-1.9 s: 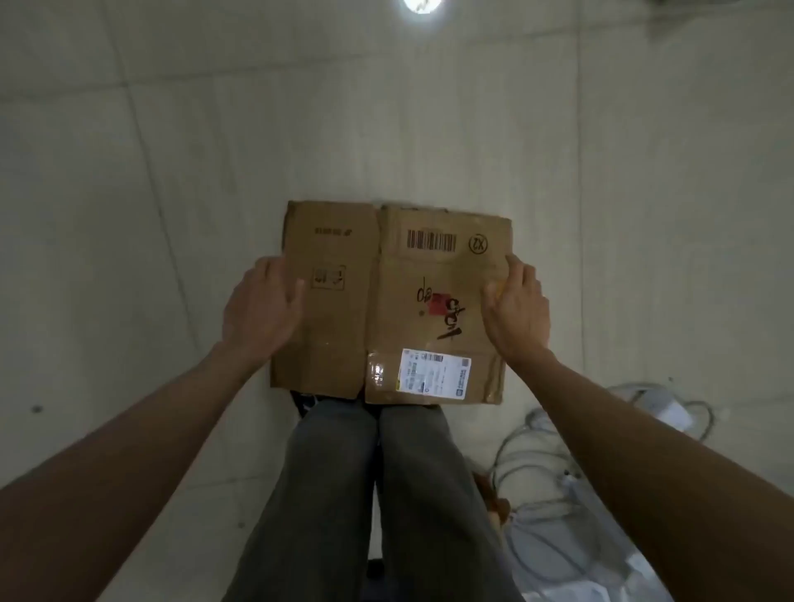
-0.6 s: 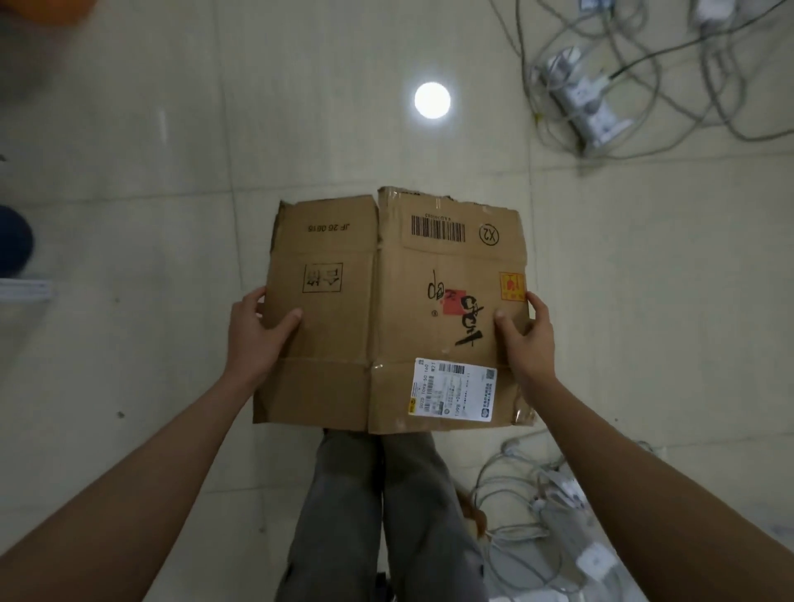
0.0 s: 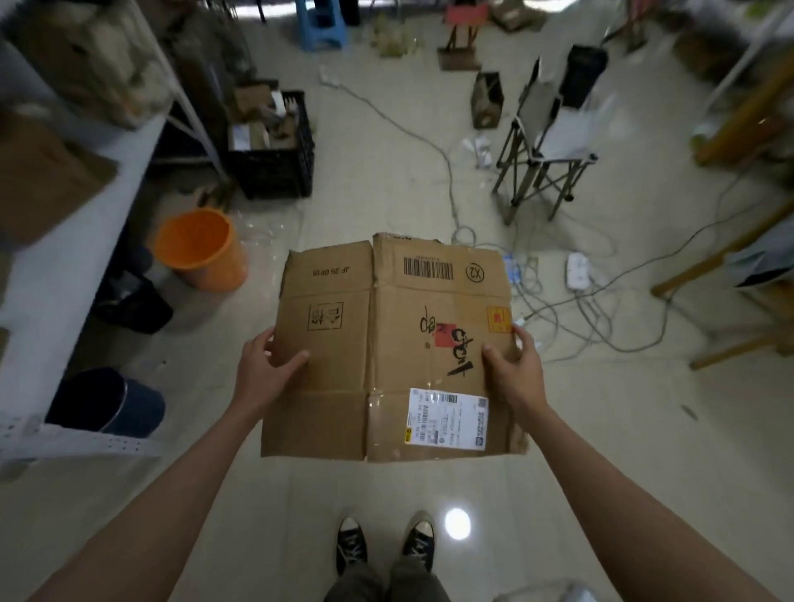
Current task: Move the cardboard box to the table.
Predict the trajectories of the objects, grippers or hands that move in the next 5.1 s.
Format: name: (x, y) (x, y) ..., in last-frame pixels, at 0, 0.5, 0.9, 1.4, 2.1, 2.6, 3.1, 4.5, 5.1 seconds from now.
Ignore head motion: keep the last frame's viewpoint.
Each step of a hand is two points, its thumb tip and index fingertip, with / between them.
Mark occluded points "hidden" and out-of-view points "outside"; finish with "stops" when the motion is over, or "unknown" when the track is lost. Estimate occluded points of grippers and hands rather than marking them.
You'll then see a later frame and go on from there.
brown cardboard box with shipping label: (392, 351) (427, 206) (420, 104) outside outside outside outside outside outside
left hand: (310, 348)/(277, 326) (310, 199)/(264, 170) (293, 83)/(237, 63) outside outside outside outside outside outside
right hand: (481, 345)/(507, 325) (534, 204)/(584, 170) (543, 84)/(593, 56) outside outside outside outside outside outside

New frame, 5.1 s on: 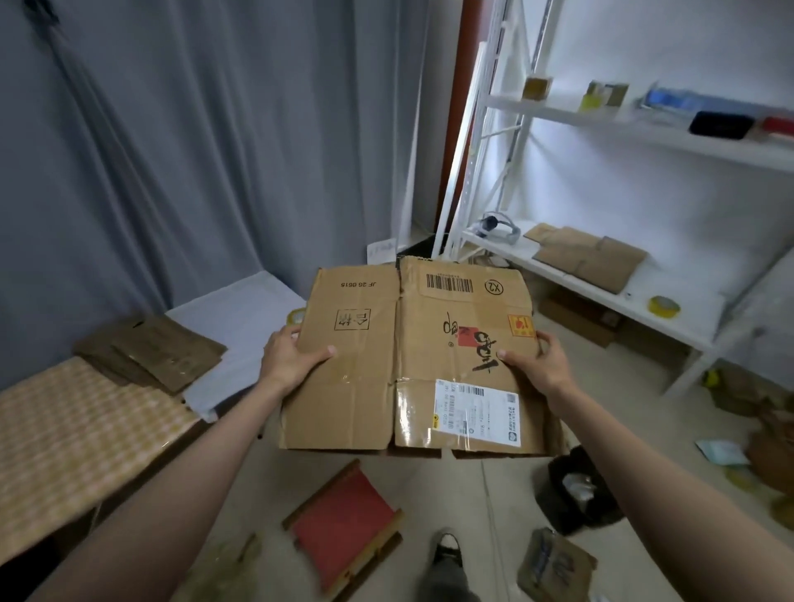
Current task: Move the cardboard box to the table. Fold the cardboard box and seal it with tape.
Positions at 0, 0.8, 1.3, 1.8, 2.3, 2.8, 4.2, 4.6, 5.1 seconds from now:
brown cardboard box with shipping label: (419, 360) (388, 249) (328, 236) (280, 250) (241, 267) (222, 300) (223, 344) (223, 344) (233, 333)
left hand: (338, 349)/(308, 330) (339, 253)/(310, 255) (283, 254)/(264, 256) (242, 264)/(206, 276) (199, 287)/(163, 293) (176, 322)/(147, 325) (188, 360)/(169, 361) (220, 366)/(212, 361) (210, 333)/(208, 334)
right hand: (495, 352)/(532, 334) (431, 231)/(445, 221) (359, 213)/(369, 206) (309, 230)/(315, 218) (270, 248)/(278, 238) (253, 281)/(269, 268) (261, 327)/(269, 321) (283, 342)/(283, 336) (267, 328)/(275, 342)

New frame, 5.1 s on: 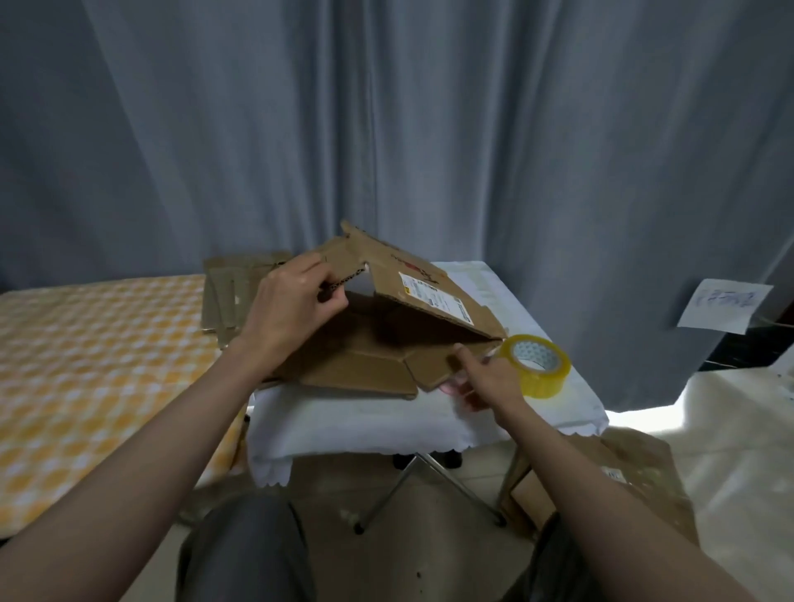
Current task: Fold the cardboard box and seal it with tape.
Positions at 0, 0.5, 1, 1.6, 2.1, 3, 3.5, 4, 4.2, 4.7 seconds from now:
brown cardboard box with shipping label: (385, 317) (394, 242) (441, 250) (420, 258) (420, 259) (419, 279) (411, 259) (430, 254) (440, 257) (420, 261)
left hand: (336, 288)/(330, 289) (318, 176)/(309, 187) (357, 132)/(351, 156) (348, 154)/(340, 169) (372, 173)/(372, 207) (389, 207)/(367, 186) (373, 182)/(375, 212) (408, 215)/(406, 227) (419, 227)/(416, 232) (405, 227)/(385, 228)
right hand: (457, 342)/(460, 382) (507, 239)/(502, 252) (552, 162)/(552, 180) (524, 186)/(514, 193) (481, 168)/(471, 207) (465, 207)/(487, 247) (420, 215)/(436, 230) (460, 204)/(465, 221) (464, 217)/(474, 219) (445, 241)/(449, 242)

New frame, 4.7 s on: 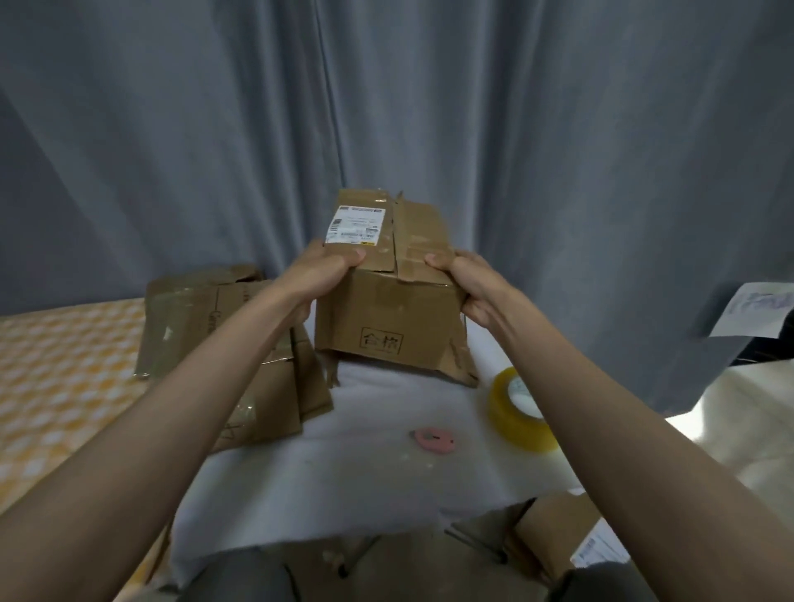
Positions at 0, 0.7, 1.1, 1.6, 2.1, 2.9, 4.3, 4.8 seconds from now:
brown cardboard box with shipping label: (392, 285) (417, 287) (396, 318) (395, 329) stops
yellowish packing tape roll: (521, 410) (521, 410) (521, 410) (521, 410) (521, 410) (542, 368) (525, 339) (500, 257)
left hand: (367, 247)/(347, 245) (382, 261)/(378, 264) (383, 296)/(355, 295) (398, 320)/(341, 275) (417, 335)/(421, 290) (446, 288)/(430, 261) (449, 252)/(452, 252) (417, 206)/(417, 187)
right hand: (422, 260)/(428, 258) (441, 246)/(445, 245) (437, 288)/(429, 283) (441, 292)/(433, 284) (464, 275)/(466, 297) (557, 407)/(555, 377) (538, 305)/(532, 335) (499, 281)/(523, 245)

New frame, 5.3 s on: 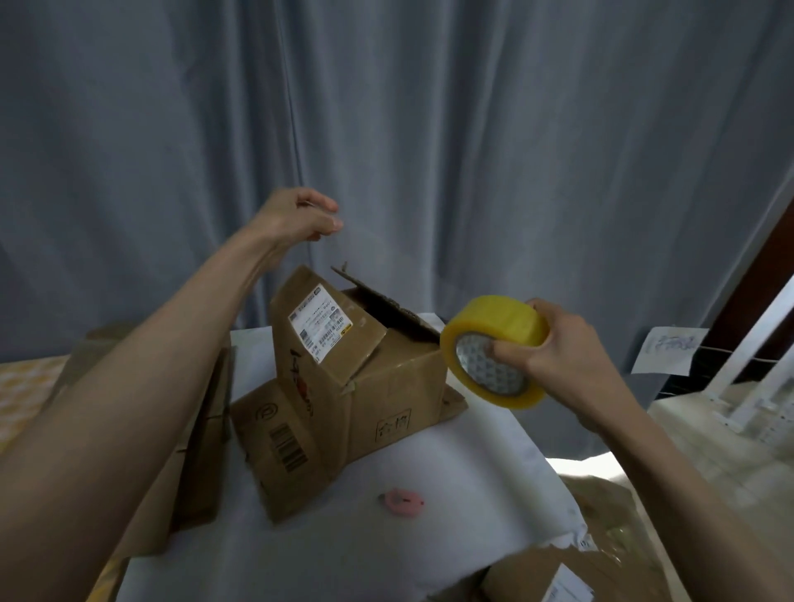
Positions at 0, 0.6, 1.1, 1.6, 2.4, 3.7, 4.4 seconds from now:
brown cardboard box with shipping label: (357, 379) (357, 379) (357, 379) (357, 375) (355, 389) (331, 378) (331, 378)
yellowish packing tape roll: (495, 351) (422, 265) (378, 294) (400, 254) (377, 315) (367, 320) (364, 320)
left hand: (339, 229)/(336, 213) (311, 192)/(301, 173) (291, 209)/(277, 189) (347, 317)/(332, 221) (348, 312)/(322, 236) (302, 247)/(308, 245) (326, 298)/(325, 293)
right hand: (479, 344)/(505, 331) (420, 242)/(431, 247) (372, 263)/(387, 270) (396, 217)/(415, 229) (375, 322)/(395, 300) (364, 330)/(388, 299) (356, 336)/(379, 296)

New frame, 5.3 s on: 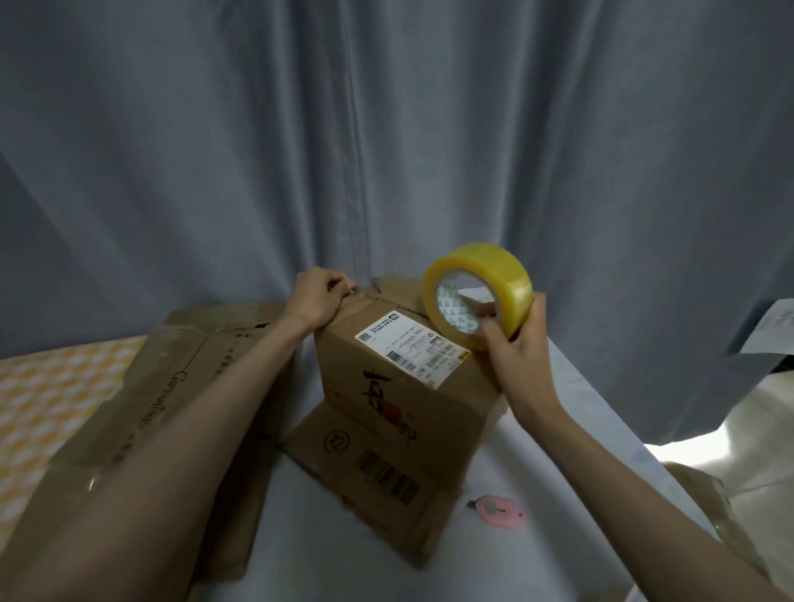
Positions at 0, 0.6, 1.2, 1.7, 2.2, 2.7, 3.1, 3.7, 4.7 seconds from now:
brown cardboard box with shipping label: (407, 385) (404, 396) (419, 399) (423, 398) (428, 406) (447, 412) (462, 413) (474, 430) (469, 418)
yellowish packing tape roll: (476, 297) (479, 307) (479, 305) (477, 303) (570, 356) (619, 413) (571, 441) (554, 443) (554, 443)
small pink box cutter: (499, 510) (499, 510) (499, 510) (499, 510) (499, 510) (499, 510) (499, 510) (499, 510) (533, 400)
left hand: (348, 278)/(356, 280) (345, 294)/(371, 275) (372, 318)/(377, 293) (394, 322)/(399, 288) (406, 335)/(421, 298) (418, 340)/(425, 302) (416, 337)/(423, 299) (536, 381)/(479, 317) (465, 399)/(443, 338)
right hand: (479, 322)/(500, 305) (488, 332)/(499, 301) (488, 322)/(498, 291) (478, 318)/(500, 285) (567, 339)/(571, 294) (601, 390)/(588, 346) (562, 432)/(558, 386) (506, 497)/(509, 483) (521, 402)/(518, 396)

